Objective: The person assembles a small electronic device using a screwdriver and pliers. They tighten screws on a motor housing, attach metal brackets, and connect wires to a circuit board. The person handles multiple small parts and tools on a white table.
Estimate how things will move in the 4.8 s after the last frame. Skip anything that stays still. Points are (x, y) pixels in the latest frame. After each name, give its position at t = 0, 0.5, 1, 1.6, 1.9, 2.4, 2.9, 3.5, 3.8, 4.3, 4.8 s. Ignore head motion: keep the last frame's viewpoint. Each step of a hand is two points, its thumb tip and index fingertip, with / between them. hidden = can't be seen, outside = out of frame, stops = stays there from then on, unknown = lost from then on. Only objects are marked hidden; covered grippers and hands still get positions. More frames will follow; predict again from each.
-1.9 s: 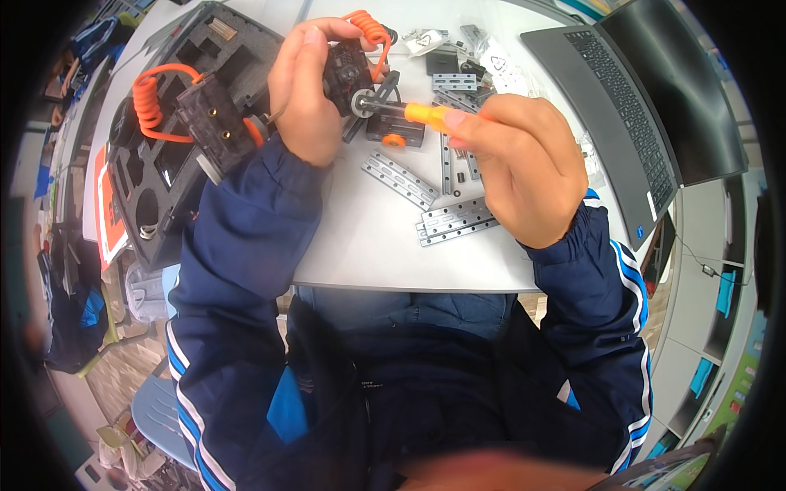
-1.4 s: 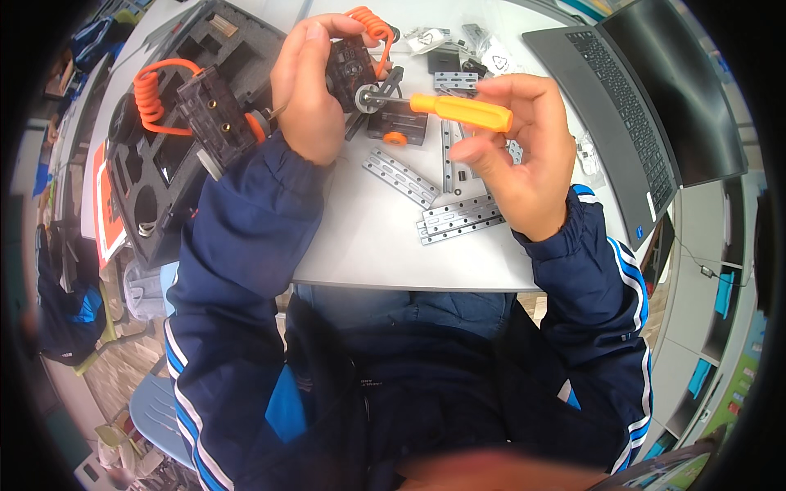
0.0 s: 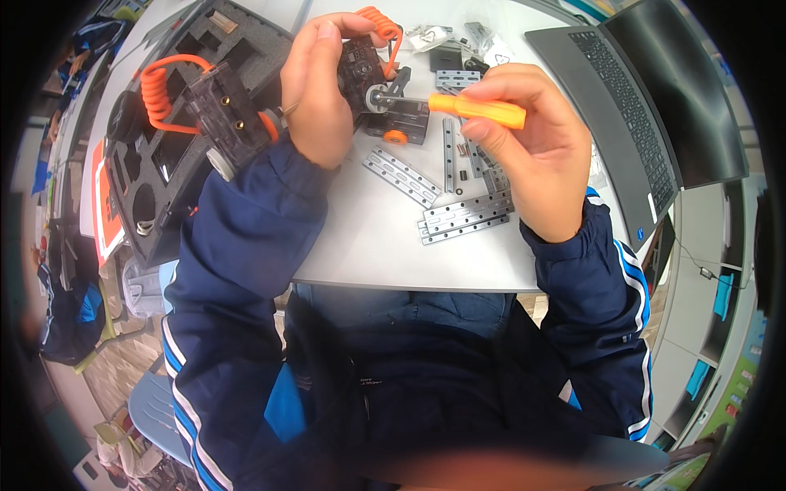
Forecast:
orange-handled screwdriver: (462, 108) (466, 139) (478, 123) (478, 101) (478, 109) (480, 90) (486, 99) (505, 85) (496, 94) (511, 100) (532, 109)
twin motor assembly with orange coiled cables: (361, 74) (372, 80) (383, 87) (387, 87) (387, 86) (390, 86) (386, 84) (382, 78) (382, 78) (386, 82) (396, 109)
left hand: (323, 27)/(368, 27) (329, 29)/(380, 29) (348, 29)/(399, 39) (354, 30)/(403, 44) (353, 31)/(404, 43) (360, 35)/(405, 45) (355, 34)/(395, 33) (342, 33)/(381, 30) (340, 32)/(379, 30) (336, 33)/(385, 36) (357, 37)/(420, 56)
right hand: (460, 127)/(471, 86) (468, 178)/(483, 121) (517, 186)/(494, 96) (520, 121)/(482, 56) (496, 134)/(490, 80) (506, 102)/(483, 64) (474, 98)/(436, 92) (483, 89)/(465, 93) (468, 111)/(468, 107) (485, 111)/(479, 85) (535, 117)/(503, 92)

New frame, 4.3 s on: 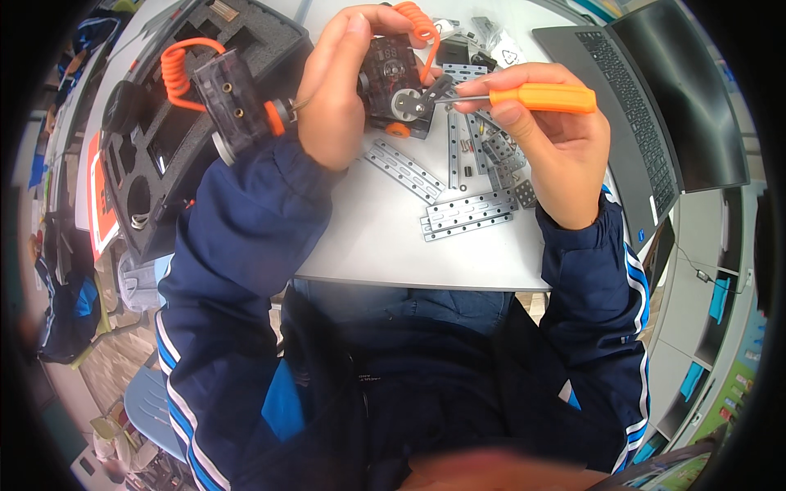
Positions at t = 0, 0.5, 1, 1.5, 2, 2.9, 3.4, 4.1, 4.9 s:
orange-handled screwdriver: (522, 97) (545, 108) (539, 115) (536, 114) (525, 123) (512, 116) (489, 113) (477, 119) (462, 115)
twin motor assembly with orange coiled cables: (392, 74) (403, 101) (410, 113) (413, 111) (412, 109) (401, 86) (391, 75) stops
left hand: (341, 22)/(393, 27) (365, 25)/(430, 48) (383, 29)/(448, 63) (384, 31)/(448, 63) (384, 29)/(446, 63) (352, 27)/(408, 31) (356, 43)/(392, 22) (363, 73)/(389, 37) (353, 39)/(399, 22)
right hand: (495, 107)/(490, 81) (548, 116)/(516, 89) (538, 131)/(505, 97) (526, 126)/(508, 95) (571, 128)/(499, 103) (507, 131)/(493, 94) (463, 120)/(471, 105) (454, 123)/(453, 136) (452, 128)/(463, 108)

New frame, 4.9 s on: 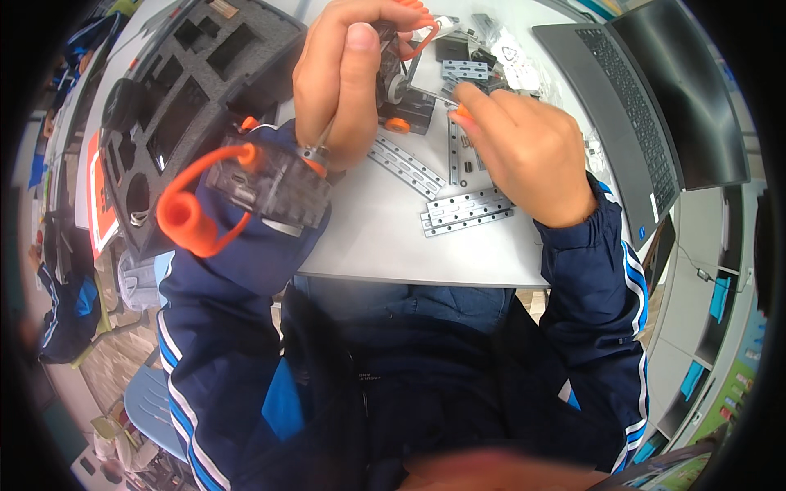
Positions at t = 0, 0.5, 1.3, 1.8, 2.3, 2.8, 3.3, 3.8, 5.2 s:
orange-handled screwdriver: (462, 110) (474, 130) (470, 101) (475, 96) (470, 91) (471, 98) (476, 103) (475, 104) (481, 106)
twin motor assembly with orange coiled cables: (388, 68) (393, 73) (390, 65) (393, 63) (385, 64) (393, 66) (404, 64) (398, 59) (397, 59)
left hand: (351, 35)/(398, 18) (368, 64)/(412, 30) (383, 59)/(406, 18) (381, 55)/(404, 14) (358, 23)/(392, 11) (367, 27)/(397, 15) (394, 43)/(417, 26) (384, 37)/(409, 22) (395, 44)/(415, 23)
right hand: (452, 124)/(463, 104) (448, 131)/(450, 135) (454, 109)/(470, 102) (478, 109)/(476, 95) (466, 106)/(484, 90) (466, 115)/(479, 93) (475, 110)/(484, 91) (478, 106)/(482, 87) (471, 107)/(481, 95)

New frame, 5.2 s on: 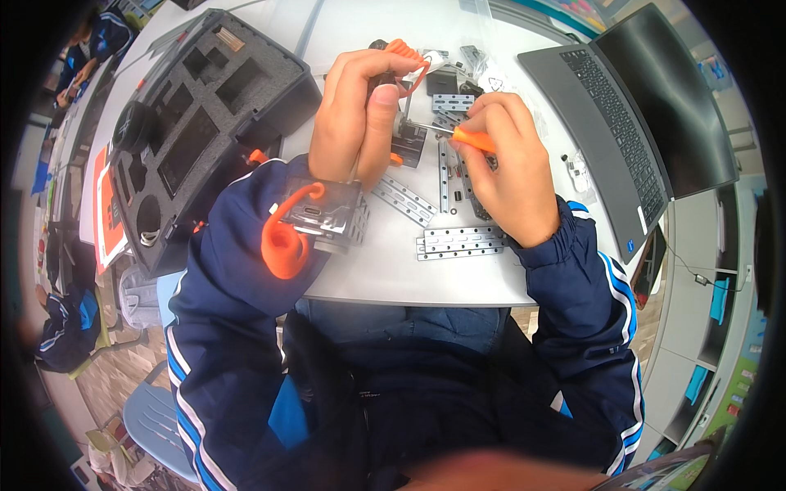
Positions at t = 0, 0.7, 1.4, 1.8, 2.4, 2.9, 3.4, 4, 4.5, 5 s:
orange-handled screwdriver: (468, 137) (463, 136) hidden hidden (495, 130) (486, 152) (493, 163) (505, 124) (500, 116) (499, 131)
twin motor assembly with orange coiled cables: (391, 98) (391, 97) (390, 94) (392, 96) (395, 107) (411, 127) (421, 132) (396, 102) (388, 104) (393, 113)
left hand: (389, 84)/(406, 63) (393, 86)/(408, 64) (385, 81)/(403, 61) (382, 78)/(399, 61) (368, 61)/(411, 56) (383, 63)/(424, 47) (418, 75)/(460, 86) (423, 111)/(432, 72) (414, 117)/(435, 72) (413, 124)/(439, 84)
right hand: (459, 139)/(468, 127) (462, 141)/(445, 110) (491, 144)/(451, 124) (497, 148)/(456, 128) (470, 136)/(461, 109) (442, 166)/(440, 137) (467, 152)/(473, 103) (469, 130)/(474, 92) (490, 118)/(477, 106) (485, 120)/(462, 126)

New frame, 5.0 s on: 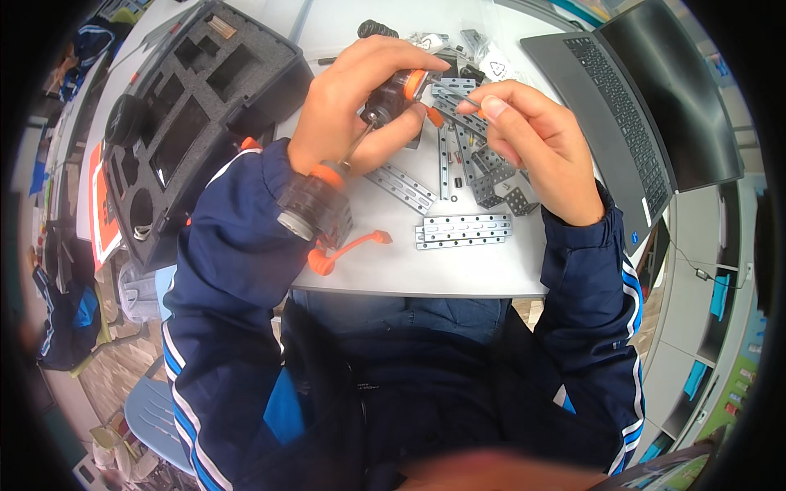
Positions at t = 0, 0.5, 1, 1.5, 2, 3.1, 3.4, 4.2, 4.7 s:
orange-handled screwdriver: (501, 115) (506, 129) (491, 136) (485, 136) (485, 120) (497, 131) (507, 131) (503, 131) (494, 125)
left hand: (411, 108)/(439, 67) (405, 113)/(439, 77) (396, 114)/(435, 82) (401, 114)/(435, 79) (403, 104)/(437, 60) (402, 111)/(437, 78) (400, 112)/(440, 83) (402, 109)/(438, 78) (400, 110)/(440, 73)
right hand: (487, 104)/(463, 110) (476, 119)/(454, 117) (471, 118)/(447, 142) (467, 110)/(458, 138) (470, 120)/(472, 107) (466, 124)/(471, 123) (463, 122)/(459, 135) (470, 118)/(469, 113) (476, 116)/(476, 107)

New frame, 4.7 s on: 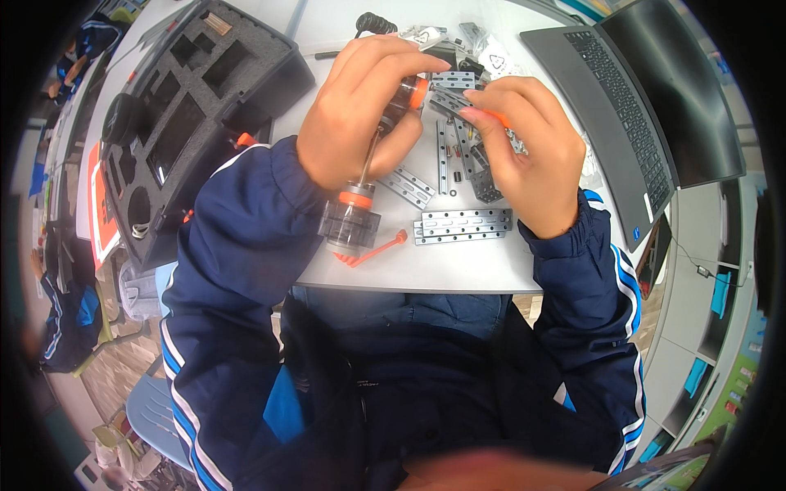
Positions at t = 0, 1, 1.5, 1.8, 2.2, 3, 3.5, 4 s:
orange-handled screwdriver: (494, 118) (492, 116) (506, 116) (514, 116) (508, 120) (508, 115) (503, 146) (496, 126)
twin motor assembly with orange coiled cables: (398, 99) (396, 95) (393, 93) (394, 95) (415, 116) (421, 121) (414, 111) (419, 117)
left hand: (398, 103)/(438, 65) (400, 100)/(427, 57) (400, 99)/(429, 53) (400, 103)/(429, 55) (412, 120)/(453, 82) (415, 129)/(464, 89) (416, 125)/(449, 81) (418, 129)/(459, 76)
right hand: (475, 109)/(475, 99) (476, 112)/(453, 76) (483, 117)/(446, 87) (469, 108)/(461, 88) (457, 117)/(451, 124) (460, 122)/(456, 121) (461, 120)/(467, 107) (450, 113)/(444, 127)

